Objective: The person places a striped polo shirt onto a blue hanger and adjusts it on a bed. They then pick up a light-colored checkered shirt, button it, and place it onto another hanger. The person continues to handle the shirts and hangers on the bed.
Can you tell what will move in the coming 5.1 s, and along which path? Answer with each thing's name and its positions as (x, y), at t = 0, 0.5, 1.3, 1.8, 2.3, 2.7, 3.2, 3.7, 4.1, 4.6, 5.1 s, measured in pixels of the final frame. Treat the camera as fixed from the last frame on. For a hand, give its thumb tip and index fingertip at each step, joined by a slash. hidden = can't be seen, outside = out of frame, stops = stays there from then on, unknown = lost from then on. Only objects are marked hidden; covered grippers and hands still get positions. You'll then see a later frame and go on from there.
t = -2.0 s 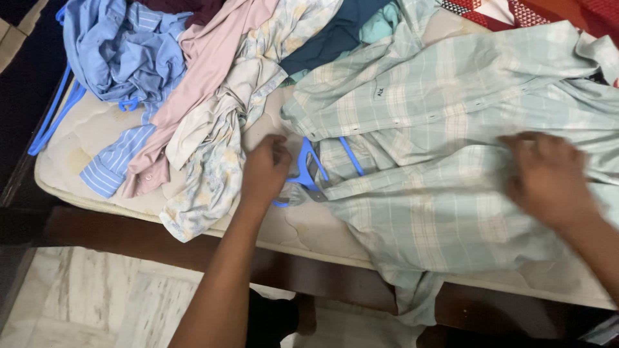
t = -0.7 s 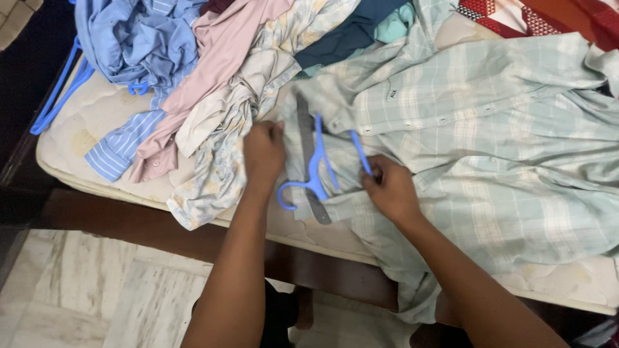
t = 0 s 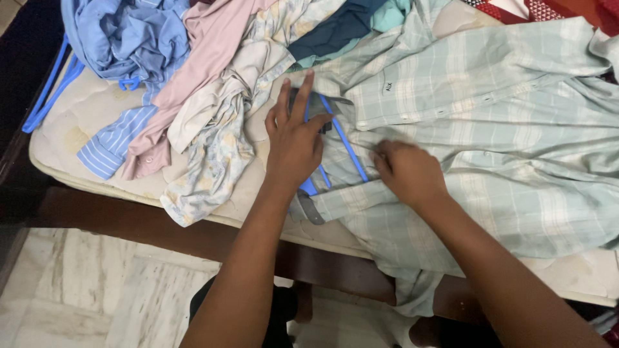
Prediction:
blue plastic hanger: (322, 176) (317, 176) (277, 192) stops
left hand: (314, 137)/(330, 122) (317, 129)/(330, 108) (299, 133)/(301, 139) (368, 212)/(377, 181) (335, 163)/(348, 152) (317, 188)/(334, 169) (301, 164)/(298, 154) (349, 154)/(353, 137) (349, 143)/(352, 140) (356, 141)/(352, 134) (365, 134)/(360, 135)
right hand: (371, 156)/(377, 152) (336, 123)/(338, 114) (561, 119)/(565, 108) (422, 173)/(420, 168) (446, 192)/(448, 183) (469, 200)/(475, 187) (587, 150)/(588, 140) (362, 163)/(362, 155) (362, 154)/(359, 147) (374, 164)/(374, 153) (381, 156)/(379, 148)

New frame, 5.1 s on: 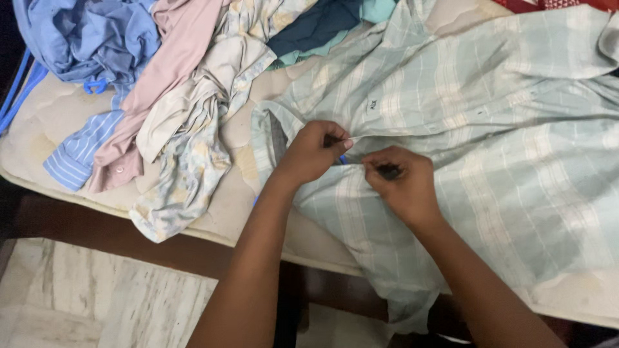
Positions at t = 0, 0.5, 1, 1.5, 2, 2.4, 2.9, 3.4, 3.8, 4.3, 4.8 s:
light green checkered shirt: (450, 150) (441, 147) (442, 149) (439, 148) (438, 146) (437, 146) (438, 147) (440, 146) (439, 142) (439, 149) (443, 147)
left hand: (350, 144)/(345, 145) (353, 143)/(349, 146) (348, 143)/(342, 149) (343, 142)/(339, 147) (342, 140)/(338, 146) (348, 143)/(343, 147) (339, 150)/(345, 149) (348, 159)/(346, 153) (347, 157)/(346, 153) (354, 148)/(346, 148) (370, 151)/(380, 136)
right hand: (366, 170)/(363, 161) (351, 179)/(351, 166) (352, 167)/(350, 154) (348, 160)/(347, 154) (348, 162)/(348, 154) (351, 161)/(349, 153) (352, 162)/(350, 154) (357, 157)/(355, 151) (355, 157)/(356, 150) (372, 169)/(357, 157) (390, 172)/(390, 164)

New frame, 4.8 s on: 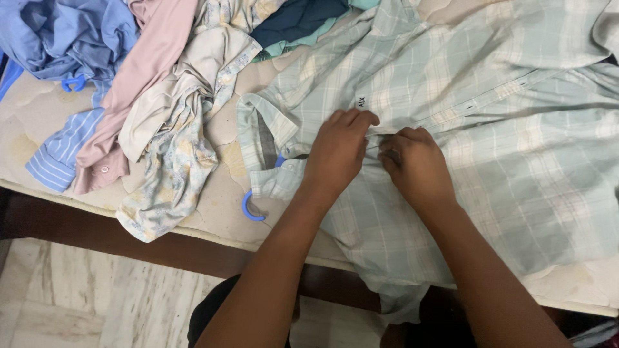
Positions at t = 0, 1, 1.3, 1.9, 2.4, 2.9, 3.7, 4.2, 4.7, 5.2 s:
light green checkered shirt: (440, 133) (433, 134) (432, 132) (432, 132) (431, 132) (431, 131) (428, 133) (426, 135) (424, 136) (396, 151)
blue plastic hanger: (249, 203) (249, 203) (249, 203) (249, 203) (249, 203) (249, 203) (249, 203) (249, 203) (249, 203) (178, 203)
left hand: (362, 140)/(372, 123) (368, 135)/(367, 122) (368, 134)/(370, 119) (359, 125)/(368, 115) (370, 135)/(369, 118) (372, 137)/(372, 116) (375, 133)/(353, 113) (373, 129)/(345, 113) (324, 145)/(321, 106) (215, 150)/(226, 90)
right hand: (384, 161)/(383, 152) (378, 141)/(379, 134) (378, 140)/(376, 132) (378, 138)/(374, 129) (375, 137)/(376, 123) (382, 137)/(380, 132) (386, 137)/(385, 133) (384, 136)/(385, 133) (387, 147)/(385, 130) (378, 169)/(384, 162)

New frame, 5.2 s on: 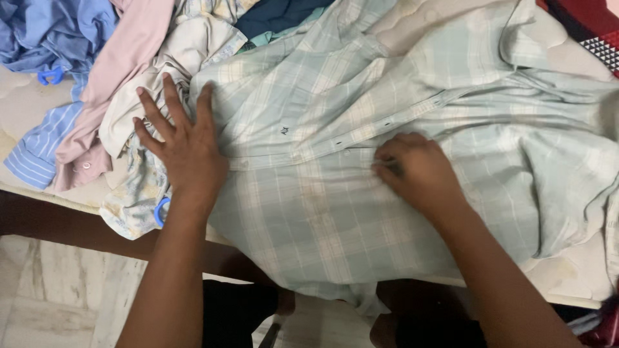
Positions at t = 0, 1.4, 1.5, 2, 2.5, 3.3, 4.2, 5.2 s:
left hand: (202, 148)/(212, 83) (345, 137)/(340, 131) (345, 137)/(341, 132) (339, 135)/(349, 131) (332, 135)/(348, 131) (345, 147)/(349, 131) (351, 145)/(352, 128) (383, 135)/(381, 131)
right hand: (378, 168)/(384, 162) (353, 147)/(352, 138) (353, 147)/(352, 139) (353, 146)/(351, 140) (353, 146)/(350, 140) (351, 146)/(352, 137) (357, 146)/(358, 139) (398, 154)/(398, 145)

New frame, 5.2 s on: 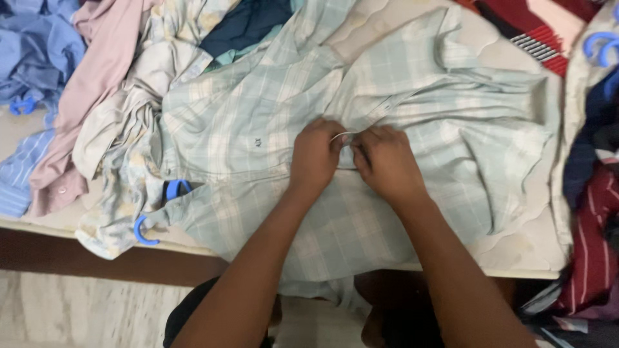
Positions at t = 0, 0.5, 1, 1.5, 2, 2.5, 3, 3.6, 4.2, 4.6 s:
left hand: (345, 139)/(343, 136) (355, 138)/(354, 136) (352, 136)/(350, 138) (348, 135)/(352, 132) (345, 138)/(353, 131) (353, 144)/(355, 135) (353, 141)/(354, 133) (320, 173)/(326, 159) (351, 166)/(339, 151) (342, 149)/(343, 140)
right hand: (358, 155)/(358, 147) (365, 148)/(366, 140) (360, 143)/(357, 136) (359, 142)/(358, 136) (361, 144)/(358, 137) (362, 143)/(358, 127) (363, 139)/(364, 133) (368, 154)/(366, 139) (367, 174)/(368, 161) (366, 175)/(371, 166)

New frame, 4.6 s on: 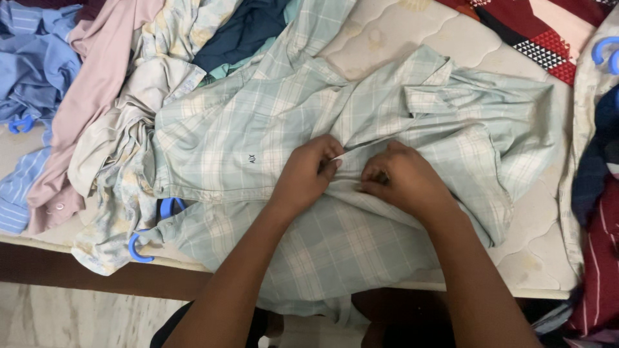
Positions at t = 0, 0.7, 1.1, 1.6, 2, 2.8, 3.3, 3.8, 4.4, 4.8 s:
left hand: (338, 163)/(339, 154) (342, 161)/(350, 152) (345, 159)/(346, 154) (346, 161)/(344, 156) (343, 155)/(348, 148) (347, 157)/(348, 144) (351, 160)/(346, 135) (361, 161)/(354, 134) (341, 192)/(334, 175) (340, 167)/(331, 167)
right hand: (364, 189)/(369, 180) (365, 195)/(367, 188) (365, 193)/(364, 184) (360, 170)/(359, 162) (353, 163)/(353, 156) (353, 161)/(351, 150) (360, 158)/(358, 151) (364, 157)/(363, 152) (377, 172)/(381, 150) (374, 184)/(378, 164)

